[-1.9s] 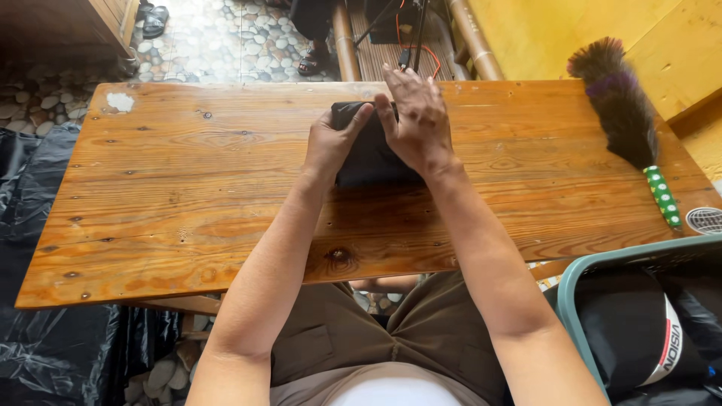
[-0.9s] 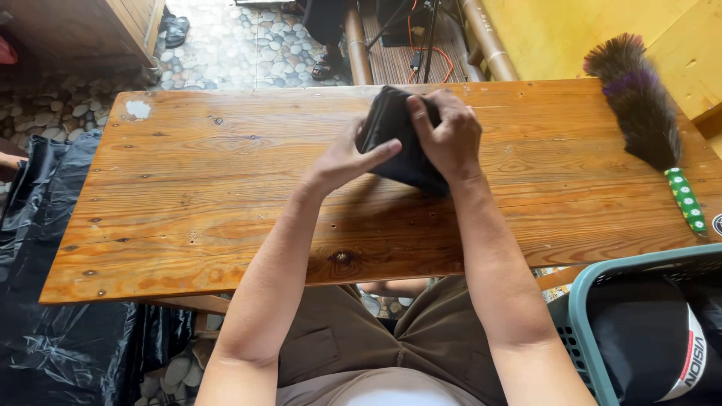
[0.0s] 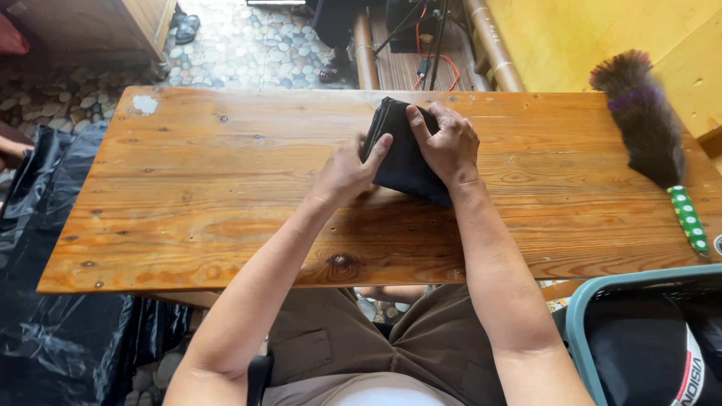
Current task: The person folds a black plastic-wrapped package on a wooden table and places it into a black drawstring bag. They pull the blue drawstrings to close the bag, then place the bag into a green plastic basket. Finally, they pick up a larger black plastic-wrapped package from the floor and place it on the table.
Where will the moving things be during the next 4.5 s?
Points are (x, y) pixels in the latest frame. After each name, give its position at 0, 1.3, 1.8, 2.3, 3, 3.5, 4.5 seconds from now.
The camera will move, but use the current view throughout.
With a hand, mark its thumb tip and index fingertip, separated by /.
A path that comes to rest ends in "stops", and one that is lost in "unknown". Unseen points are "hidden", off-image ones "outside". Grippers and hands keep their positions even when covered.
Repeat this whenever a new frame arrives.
folded black plastic package: (411, 152) hidden hidden (395, 162) (410, 175) (436, 168) (440, 165)
black pouch with blue zipper: hidden outside outside outside (218, 218) (310, 165) (285, 166)
left hand: (389, 135)/(374, 152) outside/(18, 387) outside outside (247, 159)/(245, 170) (378, 153)/(354, 150) (347, 157)/(344, 154)

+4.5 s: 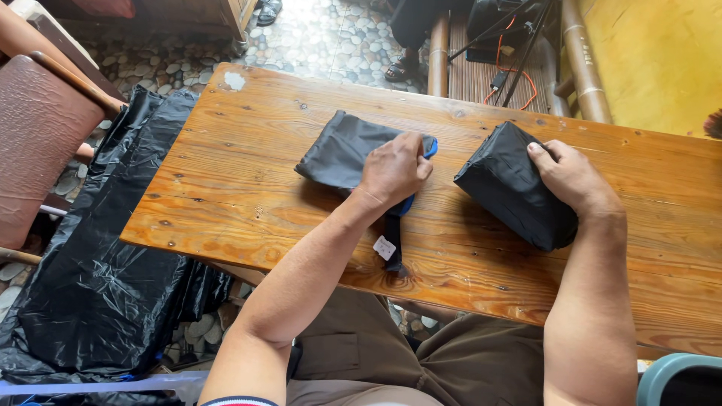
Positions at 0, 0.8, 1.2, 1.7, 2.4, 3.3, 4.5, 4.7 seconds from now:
folded black plastic package: (517, 186) (516, 167) (509, 162) (493, 178) (496, 165) (459, 150) (479, 147) (463, 157)
black pouch with blue zipper: (359, 160) (379, 140) (375, 139) (357, 152) (364, 140) (386, 57) (399, 58) (385, 65)
left hand: (420, 161)/(417, 158) (417, 124)/(414, 120) (405, 125)/(404, 122) (414, 136)/(424, 116) (415, 88)/(408, 72) (451, 71)/(438, 64) (447, 85)/(442, 77) (455, 88)/(445, 75)
right hand: (532, 145)/(530, 157) (538, 133)/(542, 139) (533, 129)/(535, 133) (509, 146)/(517, 147) (522, 138)/(519, 120) (481, 148)/(502, 130) (513, 149)/(540, 130) (482, 171)/(508, 151)

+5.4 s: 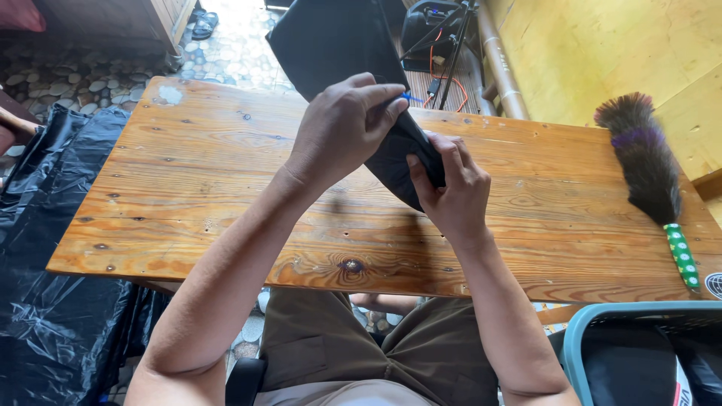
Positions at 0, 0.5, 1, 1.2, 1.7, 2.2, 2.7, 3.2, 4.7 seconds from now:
folded black plastic package: (402, 160) (405, 187) (404, 177) (404, 178) (397, 188) hidden hidden hidden hidden
black pouch with blue zipper: (338, 54) (344, 65) (398, 70) (404, 75) (419, 99) (404, 142) (400, 145) (401, 150) (371, 115)
left hand: (402, 103)/(403, 89) (404, 148)/(422, 126) (376, 140)/(349, 86) (391, 154)/(374, 117) (391, 176)/(375, 136) (388, 202)/(374, 154) (389, 186)/(373, 143) (394, 187)/(374, 154) (373, 133)/(358, 130)
right hand: (413, 157)/(429, 139) (409, 152)/(425, 127) (443, 139)/(458, 117) (438, 143)/(453, 124) (422, 168)/(436, 149) (408, 196)/(419, 160) (405, 188)/(417, 149) (405, 188)/(416, 158) (403, 171)/(416, 138)

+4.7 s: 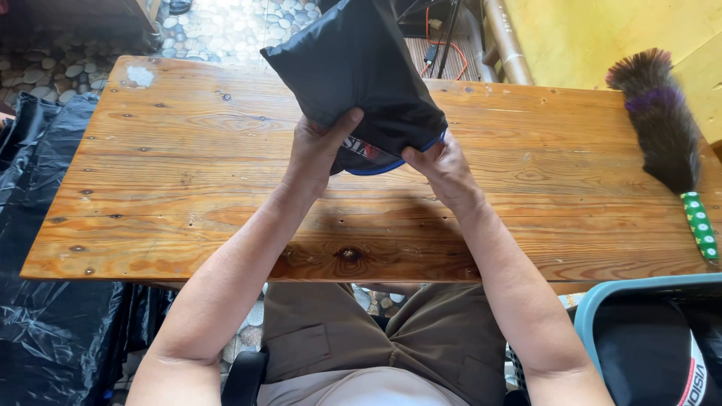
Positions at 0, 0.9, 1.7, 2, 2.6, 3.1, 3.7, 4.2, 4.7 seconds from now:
black pouch with blue zipper: (361, 88) (412, 121) (442, 173) (446, 172) (443, 175) stops
left hand: (364, 109)/(348, 106) (409, 218)/(410, 211) (431, 141)/(432, 121) (429, 141)/(428, 119) (429, 143)/(445, 125) (438, 150)/(433, 136) (437, 148)/(423, 141) (438, 134)/(427, 137) (439, 132)/(452, 102)
right hand: (400, 150)/(413, 112) (461, 107)/(464, 92) (463, 170)/(464, 121) (471, 170)/(471, 128) (467, 160)/(467, 160) (465, 155)/(477, 122) (476, 146)/(470, 141) (473, 138)/(469, 136) (475, 137)/(475, 133)

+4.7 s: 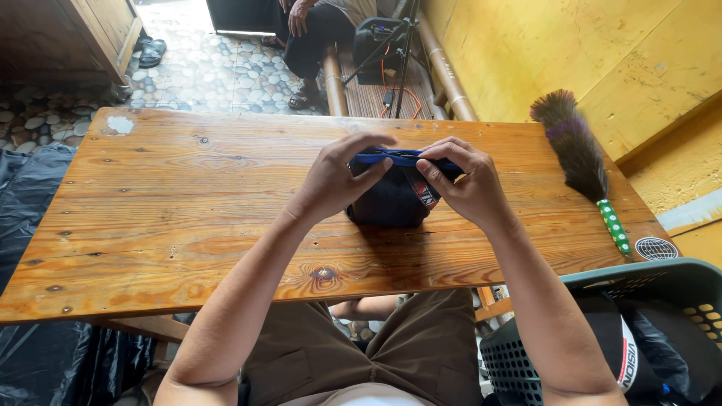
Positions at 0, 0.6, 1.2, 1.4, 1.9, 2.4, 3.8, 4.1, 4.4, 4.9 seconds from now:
left hand: (390, 159)/(398, 135) (396, 175)/(390, 165) (398, 176)/(387, 171) (397, 173)/(385, 175) (394, 174)/(384, 174) (394, 173)/(384, 175) (391, 169)/(390, 160) (384, 169)/(376, 138) (386, 162)/(381, 144) (384, 163)/(379, 143)
right hand: (420, 163)/(420, 159) (419, 166)/(414, 146) (407, 167)/(403, 164) (409, 165)/(406, 164) (409, 177)/(412, 165) (411, 167)/(414, 157) (396, 160)/(394, 152) (395, 157)/(394, 154) (396, 157)/(394, 154) (394, 158)/(387, 154)

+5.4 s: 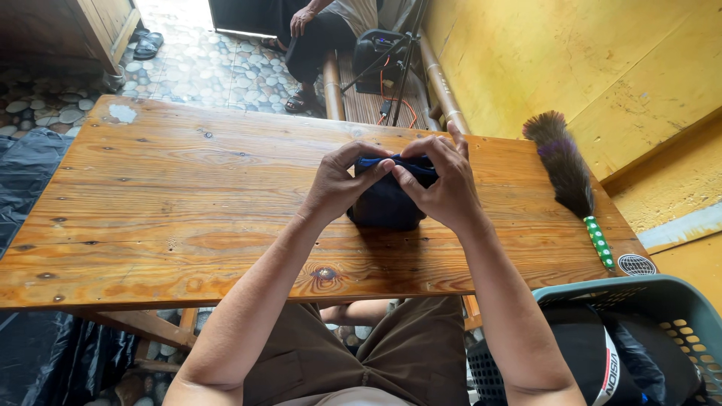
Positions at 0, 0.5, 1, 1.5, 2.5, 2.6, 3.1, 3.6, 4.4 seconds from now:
left hand: (391, 165)/(390, 150) (390, 165)/(386, 145) (385, 168)/(381, 154) (380, 169)/(379, 165) (379, 163)/(377, 159) (379, 163)/(377, 159) (389, 162)/(384, 149) (377, 153)/(372, 145) (369, 158)/(368, 150)
right hand: (393, 170)/(398, 155) (395, 164)/(395, 156) (376, 168)/(375, 149) (353, 176)/(352, 165) (353, 151)/(345, 138) (360, 148)/(349, 117) (387, 145)/(379, 127) (404, 180)/(410, 155) (410, 162)/(411, 141)

